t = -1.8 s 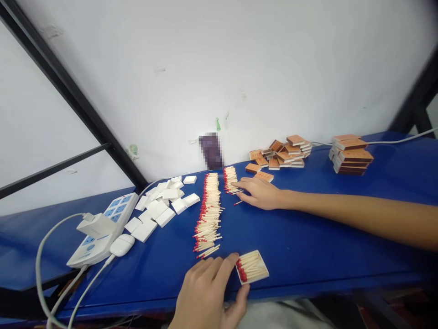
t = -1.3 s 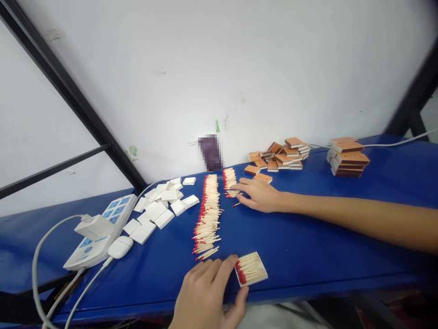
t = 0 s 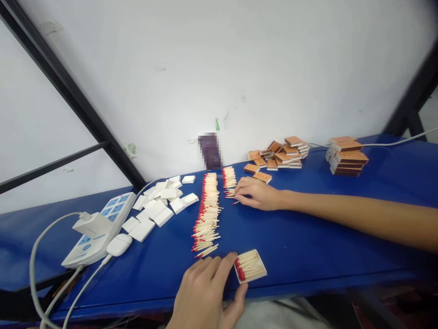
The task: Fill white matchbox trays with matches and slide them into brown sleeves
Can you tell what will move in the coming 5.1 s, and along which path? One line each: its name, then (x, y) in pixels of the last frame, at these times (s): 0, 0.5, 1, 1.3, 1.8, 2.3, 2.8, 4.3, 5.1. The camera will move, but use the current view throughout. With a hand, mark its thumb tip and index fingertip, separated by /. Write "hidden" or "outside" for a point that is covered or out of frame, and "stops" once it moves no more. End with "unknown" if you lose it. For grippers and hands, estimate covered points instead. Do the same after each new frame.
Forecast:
right hand: (236, 198)/(235, 203) (236, 202)/(232, 205) (239, 199)/(243, 201) (241, 203)/(234, 199) (239, 203)/(242, 205) (239, 201)/(245, 203) (242, 203)/(241, 205) (240, 195)/(240, 199) (240, 201)/(239, 202)

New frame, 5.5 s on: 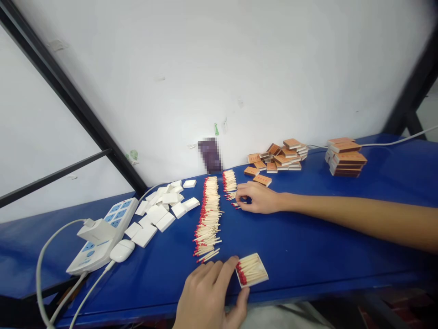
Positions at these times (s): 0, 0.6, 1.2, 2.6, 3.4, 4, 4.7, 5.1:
right hand: (240, 205)/(242, 206) (243, 205)/(240, 204) (241, 205)/(241, 206) (241, 199)/(233, 199) (240, 200)/(235, 202) (242, 198)/(240, 201) (241, 201)/(238, 204) (241, 198)/(235, 196)

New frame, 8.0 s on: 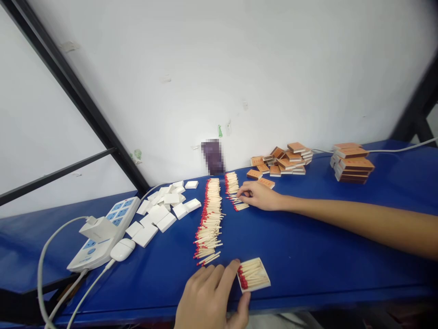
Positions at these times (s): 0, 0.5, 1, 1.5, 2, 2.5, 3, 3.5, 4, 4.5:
right hand: (241, 198)/(239, 200) (240, 197)/(242, 200) (240, 198)/(240, 202) (239, 200)/(236, 203) (241, 201)/(244, 205) (240, 206)/(230, 206) (242, 205)/(232, 206) (243, 211)/(236, 203) (247, 212)/(236, 203) (251, 208)/(239, 206)

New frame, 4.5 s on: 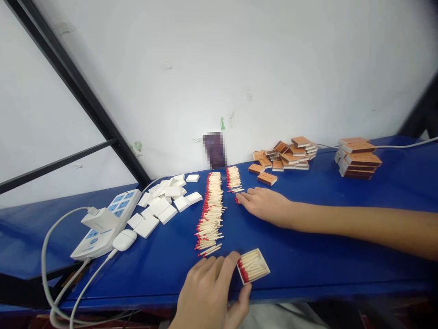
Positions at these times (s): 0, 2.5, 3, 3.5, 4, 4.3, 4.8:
small bunch of red-tipped matches: (240, 199) (244, 202) (244, 205) (244, 203) (246, 200) (245, 205) (250, 257)
right hand: (253, 202)/(241, 199) (252, 201)/(249, 205) (250, 203)/(247, 205) (248, 201)/(246, 204) (255, 200)/(252, 203) (257, 208)/(252, 212) (264, 259)/(256, 268)

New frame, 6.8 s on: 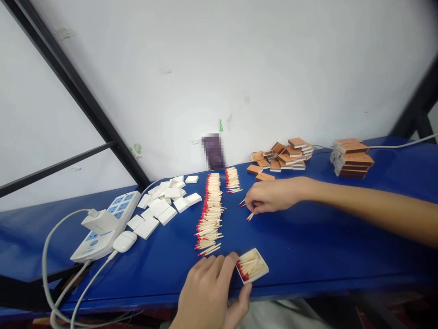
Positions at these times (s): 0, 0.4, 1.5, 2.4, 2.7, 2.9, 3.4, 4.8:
few red-tipped matches: (251, 216) (247, 204) (246, 205) (248, 262) stops
right hand: (256, 212)/(257, 213) (252, 204)/(255, 205) (254, 206)/(255, 208) (258, 263)/(263, 266) (262, 266)/(276, 270) (264, 267)/(279, 269) (265, 266)/(273, 273) (252, 263)/(256, 259)

